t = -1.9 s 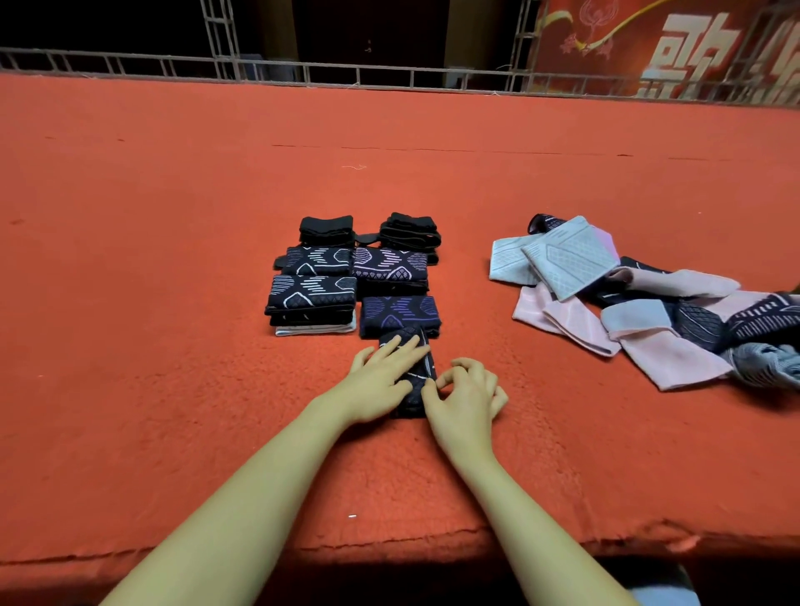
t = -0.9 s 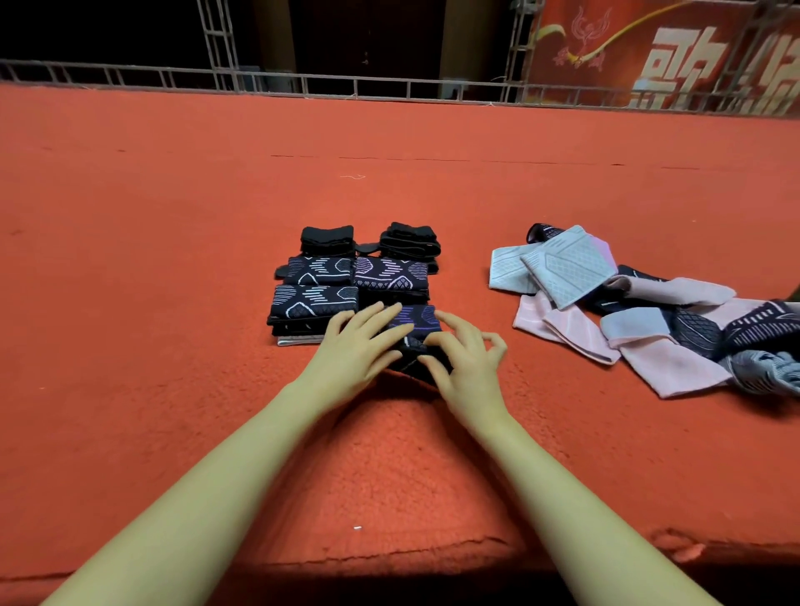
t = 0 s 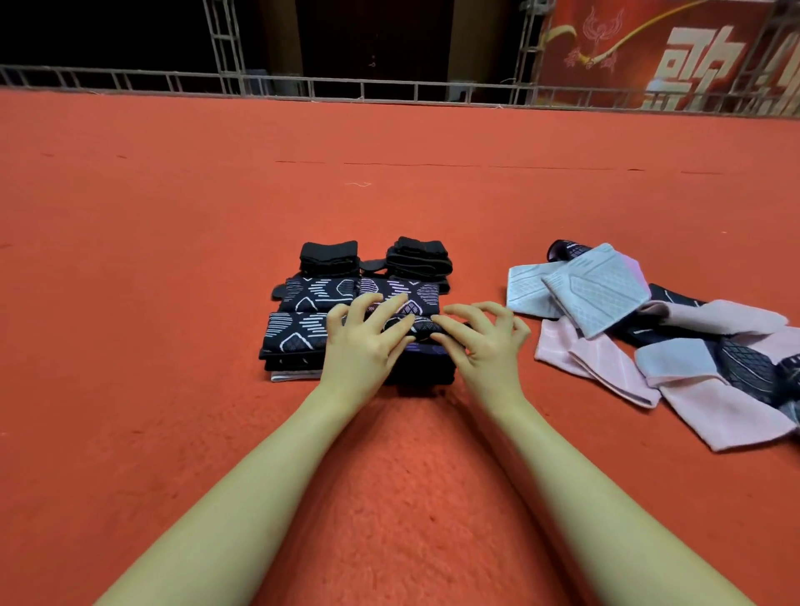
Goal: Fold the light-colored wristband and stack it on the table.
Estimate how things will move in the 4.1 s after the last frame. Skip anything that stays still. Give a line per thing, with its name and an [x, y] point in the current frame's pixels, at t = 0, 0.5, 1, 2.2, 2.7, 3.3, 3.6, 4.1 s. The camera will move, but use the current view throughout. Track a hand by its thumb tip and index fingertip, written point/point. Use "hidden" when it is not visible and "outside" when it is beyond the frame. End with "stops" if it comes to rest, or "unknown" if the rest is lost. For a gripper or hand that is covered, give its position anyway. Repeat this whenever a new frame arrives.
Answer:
pink wristband: [594, 361] [594, 361] [594, 361] [592, 351] [563, 358] [471, 404] [440, 436] [418, 446]
left hand: [407, 327]/[404, 316] [402, 363]/[390, 352] [408, 378]/[397, 351] [574, 380]/[569, 363] [537, 381]/[534, 374] [395, 423]/[399, 412] [337, 448]/[350, 433] [369, 451]/[348, 433]
right hand: [437, 325]/[434, 315] [426, 356]/[423, 346] [445, 388]/[439, 342] [605, 372]/[598, 372] [559, 387]/[549, 383] [425, 440]/[427, 438] [338, 469]/[351, 473] [464, 430]/[480, 412]

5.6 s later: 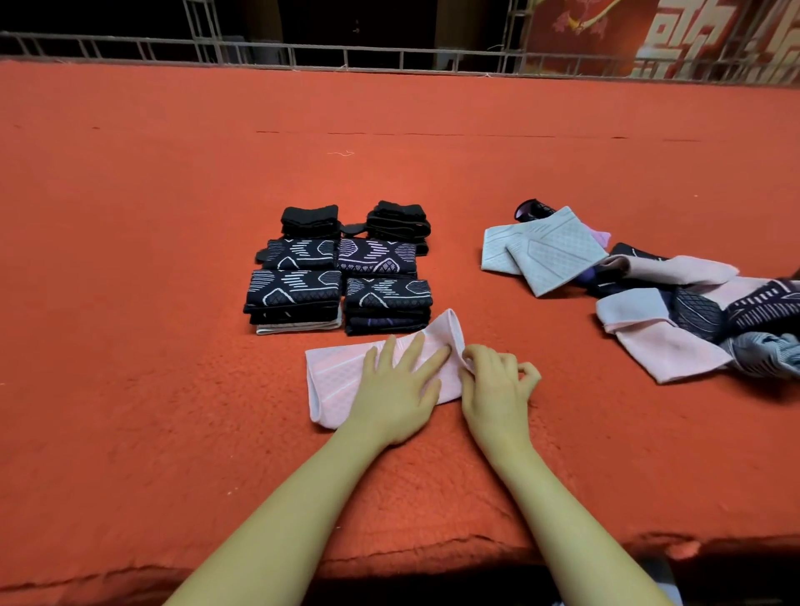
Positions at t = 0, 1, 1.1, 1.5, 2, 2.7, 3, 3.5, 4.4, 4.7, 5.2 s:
pink wristband: [382, 372] [361, 378] [358, 379] [365, 378] [383, 370] [405, 365] [407, 367] [404, 367] [328, 343] [308, 349] [296, 352]
left hand: [439, 381]/[448, 345] [344, 390]/[318, 361] [338, 397]/[304, 381] [334, 398]/[323, 377] [355, 361]/[342, 320] [399, 378]/[407, 342] [401, 381]/[411, 347] [393, 380]/[403, 346] [296, 350]/[301, 342] [269, 345]/[273, 343] [271, 382]/[271, 378]
right hand: [468, 370]/[464, 358] [391, 386]/[394, 382] [379, 391]/[384, 380] [386, 392]/[383, 359] [383, 393]/[399, 378] [414, 381]/[430, 384] [418, 381]/[428, 387] [415, 376]/[429, 377] [321, 345]/[318, 327] [299, 357]/[303, 342] [300, 378]/[301, 368]

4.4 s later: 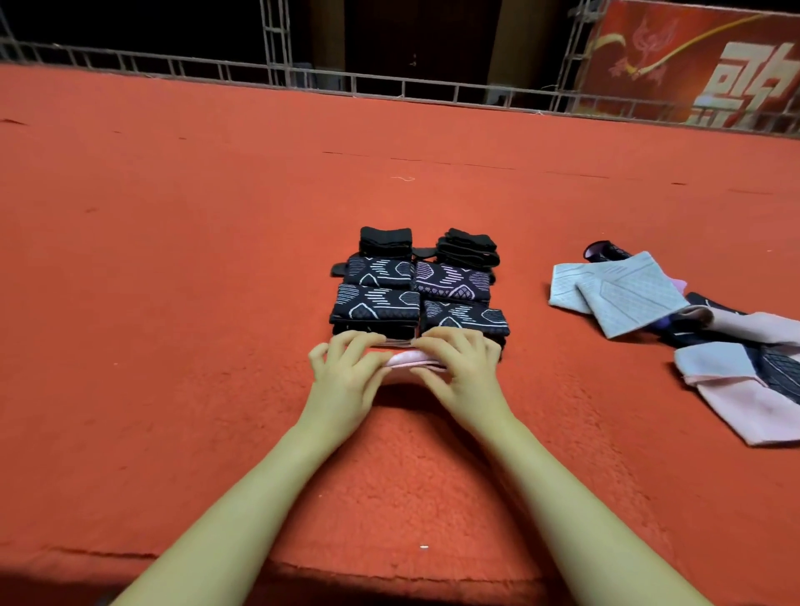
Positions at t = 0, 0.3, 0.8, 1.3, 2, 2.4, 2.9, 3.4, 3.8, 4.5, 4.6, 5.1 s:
pink wristband: [408, 361] [387, 365] [370, 366] [368, 369] stops
light blue wristband: [631, 294] [631, 294] [631, 294] [631, 294] [631, 294] [631, 294] [633, 292] [631, 297] [621, 340] [564, 389] [552, 392] [520, 410]
left hand: [388, 365]/[390, 357] [362, 357]/[363, 356] [355, 393]/[351, 389] [392, 399]/[389, 379] [572, 356]/[567, 334] [601, 333]/[595, 306] [609, 330]/[603, 316] [600, 327]/[593, 333] [587, 361]/[575, 368] [488, 410]/[493, 404] [473, 406]/[475, 404] [496, 424]/[474, 419]
right hand: [414, 363]/[410, 346] [390, 372]/[391, 357] [383, 392]/[380, 382] [431, 389]/[423, 365] [608, 360]/[617, 329] [619, 329]/[616, 327] [628, 325]/[620, 330] [618, 336]/[614, 331] [601, 378]/[596, 375] [501, 409]/[507, 425] [482, 410]/[489, 428] [537, 393]/[536, 383]

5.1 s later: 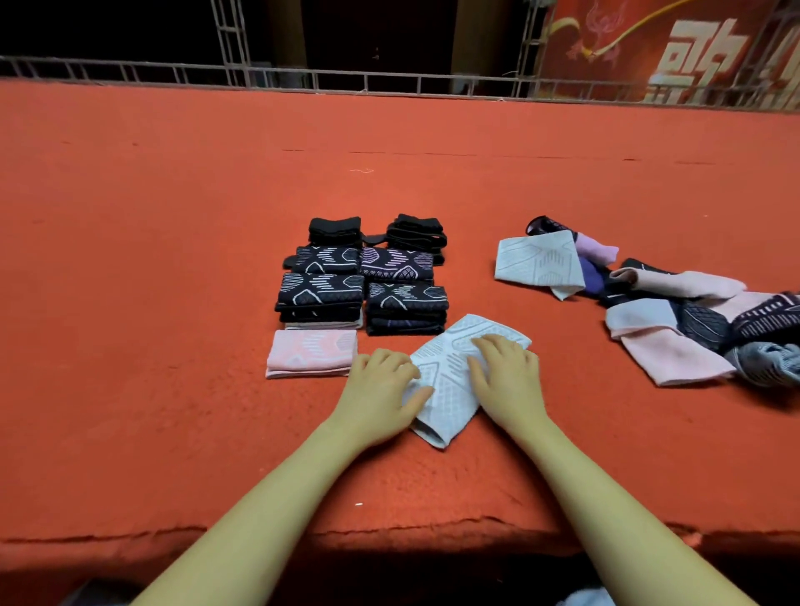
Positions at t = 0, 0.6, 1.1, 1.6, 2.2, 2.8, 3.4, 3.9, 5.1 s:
light blue wristband: [454, 375] [446, 369] [467, 375] [441, 390] [437, 389] [426, 380] [473, 367] [467, 372] [428, 354]
left hand: [428, 389]/[413, 388] [480, 387]/[480, 362] [484, 409]/[487, 376] [432, 392]/[410, 353] [383, 406]/[384, 380] [392, 372]/[387, 342] [470, 343]/[465, 317] [457, 374]/[463, 343] [410, 346]/[408, 348]
right hand: [469, 358]/[473, 350] [513, 360]/[532, 356] [545, 365]/[546, 362] [478, 398]/[462, 381] [455, 378]/[464, 385] [452, 380]/[439, 347] [507, 349]/[486, 339] [478, 372]/[489, 382] [433, 355]/[440, 337]

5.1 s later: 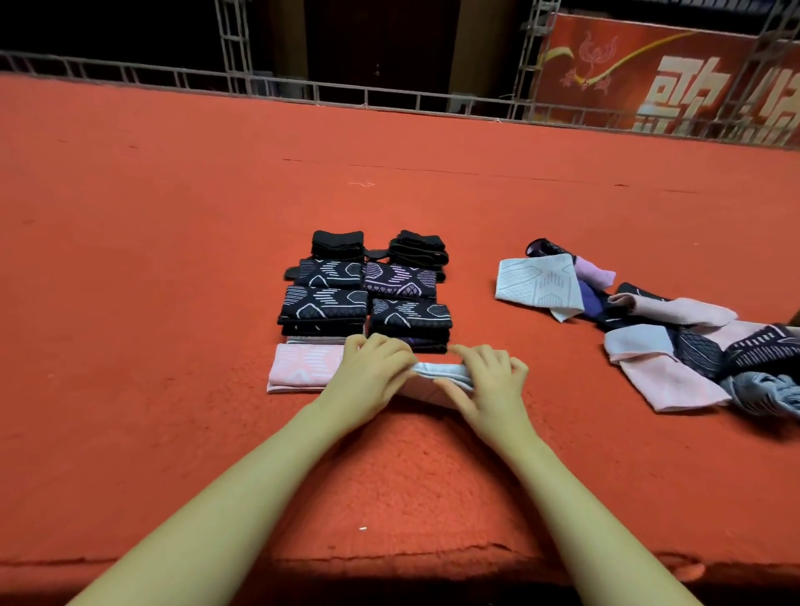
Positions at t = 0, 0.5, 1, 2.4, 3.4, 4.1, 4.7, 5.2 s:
light blue wristband: [432, 374] [373, 336] [315, 356] stops
pink wristband with pale blue cuff: [661, 370] [661, 370] [661, 370] [644, 363] [505, 375] [464, 397] [442, 387] [449, 403]
left hand: [416, 367]/[413, 367] [354, 337]/[355, 332] [292, 374]/[288, 375] [621, 365]/[624, 345] [503, 360]/[495, 366] [464, 370]/[464, 363] [415, 339]/[399, 355] [444, 365]/[443, 356]
right hand: [439, 376]/[445, 357] [380, 338]/[377, 329] [321, 375]/[318, 365] [654, 372]/[667, 351] [527, 353]/[517, 356] [477, 390]/[483, 397] [480, 383]/[480, 397] [466, 382]/[466, 367]

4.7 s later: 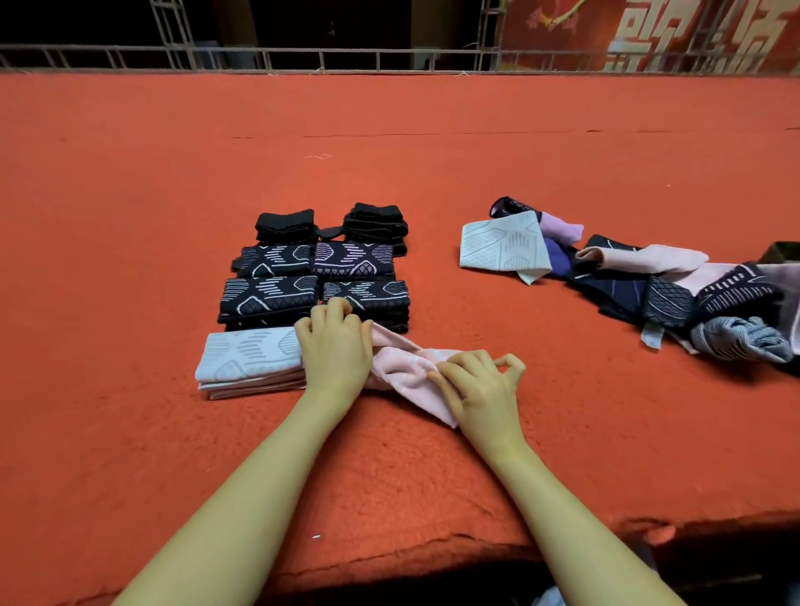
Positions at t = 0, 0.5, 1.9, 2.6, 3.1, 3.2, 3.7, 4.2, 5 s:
pink wristband with pale blue cuff: [405, 370] [416, 387] [428, 343] [438, 324] [412, 358] [410, 359] [412, 359] [408, 346] [403, 339]
left hand: [366, 324]/[353, 342] [399, 349]/[400, 338] [389, 372]/[395, 348] [407, 359]/[401, 357] [362, 367]/[366, 359] [364, 371]/[366, 362] [393, 382]/[388, 366] [382, 328]/[392, 317] [367, 302]/[371, 313]
right hand: [438, 364]/[441, 377] [423, 364]/[427, 346] [431, 358]/[425, 341] [462, 343]/[453, 338] [478, 345]/[472, 346] [460, 353]/[455, 335] [415, 352]/[412, 358] [429, 302]/[421, 299] [423, 309]/[442, 324]

